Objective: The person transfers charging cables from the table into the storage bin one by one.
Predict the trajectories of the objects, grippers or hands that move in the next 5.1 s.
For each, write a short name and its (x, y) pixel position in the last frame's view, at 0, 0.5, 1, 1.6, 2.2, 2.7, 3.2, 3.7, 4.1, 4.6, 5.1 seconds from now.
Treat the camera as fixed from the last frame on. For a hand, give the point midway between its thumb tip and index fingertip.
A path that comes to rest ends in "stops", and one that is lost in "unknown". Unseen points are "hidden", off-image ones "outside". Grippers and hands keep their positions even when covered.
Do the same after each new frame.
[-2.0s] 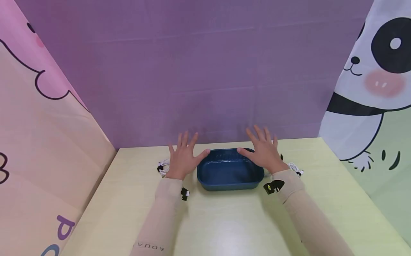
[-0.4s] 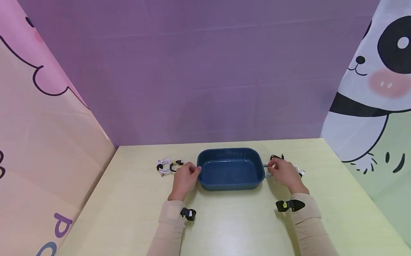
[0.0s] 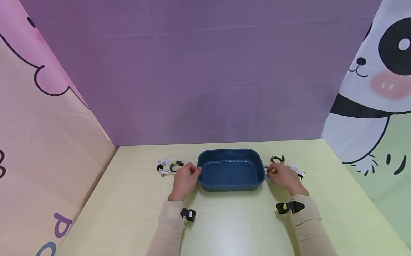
small white cable with yellow ties: (268, 171) (268, 171) (268, 171) (268, 170) (268, 167) (269, 163) (269, 160) (267, 157) (265, 157) (263, 157) (261, 157)
right hand: (260, 173) (261, 176) (261, 176) (261, 173) (263, 169) (264, 165) (264, 162) (263, 161) (262, 160) (260, 160) (258, 160)

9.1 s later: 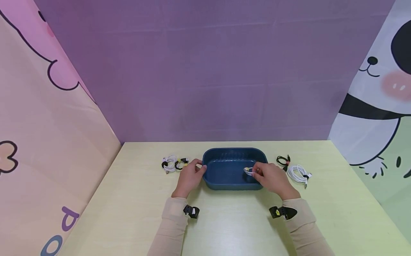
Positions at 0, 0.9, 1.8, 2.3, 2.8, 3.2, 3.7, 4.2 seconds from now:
right hand: (246, 173) (246, 176) (246, 177) (246, 178) (247, 179) (246, 180) (245, 178) (255, 166)

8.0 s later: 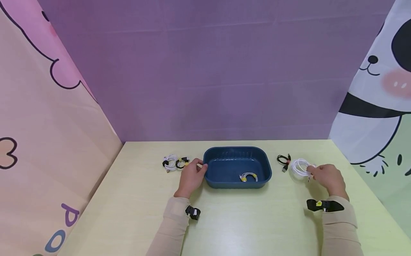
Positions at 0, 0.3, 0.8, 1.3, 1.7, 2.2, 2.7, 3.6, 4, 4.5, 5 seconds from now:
large coiled white cable: (301, 168) (301, 166) (299, 165) (300, 163) (299, 163) (297, 162) (295, 161) (292, 160) (290, 159) stops
right hand: (302, 172) (302, 171) (301, 168) (301, 168) (300, 166) (298, 165) (296, 164) (292, 162) (290, 161) (289, 160) (287, 160)

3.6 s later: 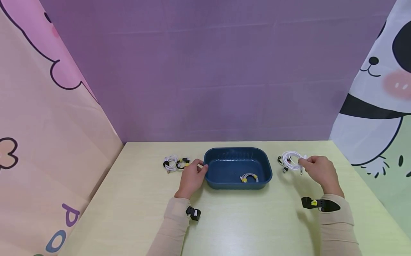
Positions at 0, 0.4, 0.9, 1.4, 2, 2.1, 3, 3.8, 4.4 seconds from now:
large coiled white cable: (292, 161) (291, 160) (290, 159) (288, 159) (285, 159) (284, 159) (280, 157) (272, 159) (267, 159)
right hand: (292, 163) (291, 162) (290, 161) (288, 160) (285, 160) (284, 160) (281, 158) (272, 159) (267, 159)

